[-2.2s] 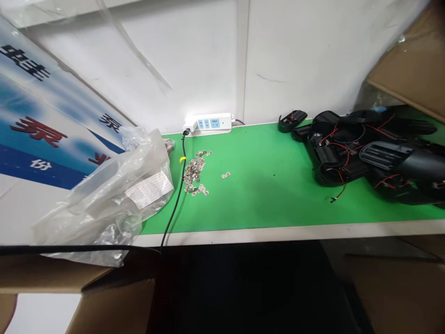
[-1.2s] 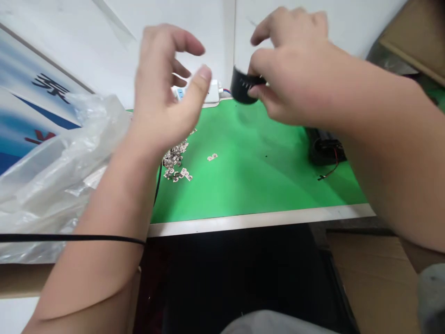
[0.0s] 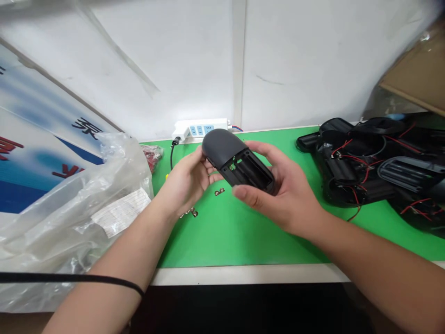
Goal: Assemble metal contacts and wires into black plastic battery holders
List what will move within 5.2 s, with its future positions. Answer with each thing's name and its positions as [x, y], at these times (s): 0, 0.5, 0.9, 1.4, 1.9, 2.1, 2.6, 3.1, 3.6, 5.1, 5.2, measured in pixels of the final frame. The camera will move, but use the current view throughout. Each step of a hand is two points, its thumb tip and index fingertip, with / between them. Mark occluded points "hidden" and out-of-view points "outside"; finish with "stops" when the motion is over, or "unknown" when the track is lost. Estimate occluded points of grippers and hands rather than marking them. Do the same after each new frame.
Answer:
black plastic battery holder: [238, 162] [236, 172] [227, 194] [262, 156] [256, 164] [256, 151] [244, 162] [266, 152] [246, 169] hidden [319, 102]
red wire with metal contact: hidden hidden hidden [238, 161] [239, 168] [238, 160] [230, 172] [238, 167] hidden [199, 180] [227, 194]
right hand: [226, 199]/[239, 153] [229, 213]/[230, 150] [234, 218]/[217, 168] [238, 195]/[225, 161] [240, 196]/[234, 156] [240, 190]/[235, 149] [235, 195]/[227, 158] [241, 195]/[228, 165] [242, 196]/[233, 153] unknown

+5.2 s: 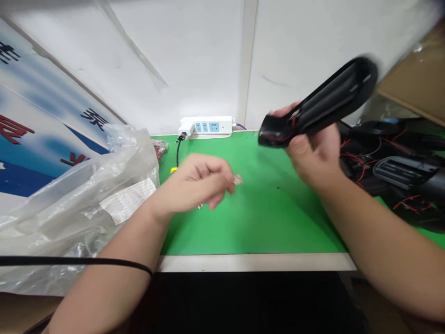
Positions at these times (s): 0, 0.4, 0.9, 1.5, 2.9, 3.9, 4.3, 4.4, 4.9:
black plastic battery holder: [321, 102] [269, 164] [254, 165] [243, 179] [242, 183] [246, 194] [252, 151] [253, 146] [238, 172]
red wire with metal contact: [237, 180] [253, 204] stops
left hand: [241, 177]/[233, 194] [249, 203]/[238, 213] [241, 166]/[239, 161] [240, 181]/[231, 182] [228, 188]/[212, 198] [238, 194]/[213, 207] [244, 168]/[233, 181] [250, 188]/[244, 190] [253, 203]/[253, 201]
right hand: [292, 141]/[277, 110] [254, 191]/[248, 142] [247, 192]/[238, 148] [245, 195]/[232, 159] [245, 207]/[231, 167] [243, 218]/[224, 174] [245, 179]/[239, 145] [246, 170]/[246, 132] [243, 188]/[234, 150]

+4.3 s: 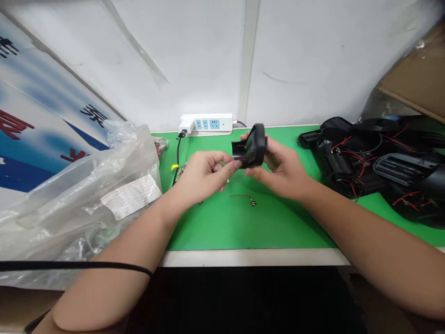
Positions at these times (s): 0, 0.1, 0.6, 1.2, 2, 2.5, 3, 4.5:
black plastic battery holder: [252, 148] [253, 143] [237, 169] [260, 153] [251, 168] [258, 161] [260, 159] [255, 156]
red wire with metal contact: [250, 200] [250, 200] [254, 201] [238, 162] [232, 172] [236, 169] [236, 174] [234, 171]
left hand: [244, 165]/[233, 179] [250, 185]/[243, 187] [252, 201]/[252, 199] [246, 164]/[246, 164] [241, 171]/[233, 190] [245, 170]/[239, 189] [239, 172]/[235, 190] [242, 165]/[233, 184]
right hand: [244, 175]/[239, 142] [246, 167]/[246, 129] [243, 185]/[234, 146] [249, 184]/[237, 156] [243, 194]/[233, 156] [247, 194]/[234, 160] [249, 191]/[235, 162] [244, 190]/[232, 158]

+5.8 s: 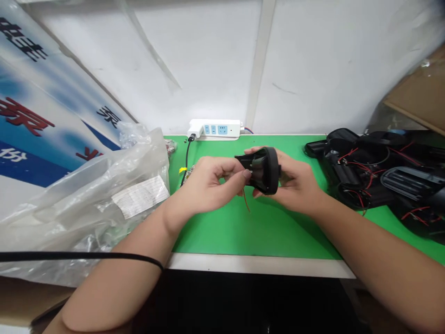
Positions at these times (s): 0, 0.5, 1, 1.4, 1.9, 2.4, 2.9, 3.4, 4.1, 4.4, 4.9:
black plastic battery holder: [262, 171] [262, 182] [258, 177] [255, 177] [255, 180] [257, 182] [258, 174] [250, 169] [263, 155] [253, 165] [252, 175]
red wire with metal contact: [246, 199] [245, 201] [246, 200] [244, 196] [247, 198] [245, 195] [250, 187] [253, 181] [257, 171] [255, 168] [244, 201]
small metal contact plate: hidden hidden hidden hidden hidden hidden [232, 185] [233, 179] [237, 149] [229, 141] [236, 159]
left hand: [251, 176]/[242, 189] [244, 186]/[240, 199] [248, 183]/[241, 195] [239, 189]/[244, 199] [243, 188]/[240, 201] [249, 190]/[240, 201] [249, 175]/[236, 179] [233, 187]/[233, 187] [242, 154]/[241, 148] [234, 146]/[233, 150] [239, 158]/[239, 160]
right hand: [251, 198]/[247, 167] [251, 203]/[245, 165] [249, 201]/[244, 176] [249, 203]/[243, 167] [251, 203]/[247, 158] [252, 204]/[250, 158] [249, 196]/[245, 167] [247, 190]/[242, 153] [257, 173]/[248, 159] [243, 185]/[254, 166] [242, 188]/[248, 180]

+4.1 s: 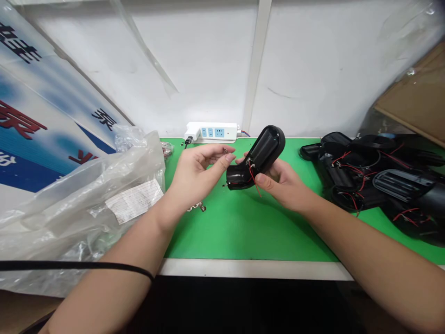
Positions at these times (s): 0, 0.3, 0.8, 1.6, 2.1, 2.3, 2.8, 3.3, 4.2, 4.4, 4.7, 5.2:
black plastic battery holder: [258, 159] [249, 169] [248, 179] stops
red wire with metal contact: [252, 174] [250, 171] [240, 204] stops
small metal contact plate: [233, 153] [225, 145] [232, 162] [232, 160] [234, 162] [236, 161] [234, 162] [234, 167] [234, 168] [234, 168] [234, 166] [235, 163]
left hand: [238, 158]/[237, 152] [230, 150]/[229, 154] [235, 161]/[235, 164] [229, 156]/[231, 154] [234, 160]/[235, 157] [235, 160]/[235, 158] [233, 159]/[234, 156] [232, 160]/[234, 159] [232, 166]/[227, 170] [234, 167]/[229, 170] [237, 166]/[232, 166] [239, 161]/[239, 176]
right hand: [252, 177]/[244, 162] [239, 188]/[249, 170] [238, 192]/[244, 183] [237, 190]/[244, 185] [238, 189]/[248, 187] [237, 189]/[248, 187] [237, 189]/[245, 186] [238, 191]/[244, 187] [247, 189]/[256, 191] [246, 190]/[255, 193] [244, 189]/[252, 193] [244, 188]/[248, 191]

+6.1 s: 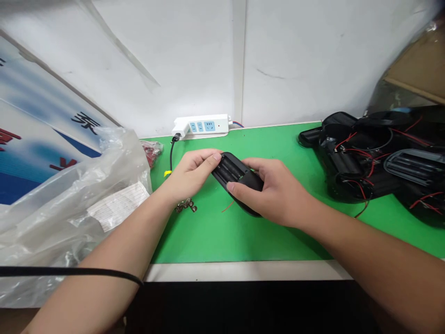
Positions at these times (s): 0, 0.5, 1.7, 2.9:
red wire with metal contact: [227, 207] [226, 205] [230, 200] [226, 197]
left hand: [227, 154]/[231, 167] [225, 151]/[232, 165] [214, 161]/[220, 172] [214, 157]/[222, 167]
right hand: [230, 186]/[234, 186] [229, 187]/[233, 185] [231, 181]/[231, 174] [227, 178]/[232, 171]

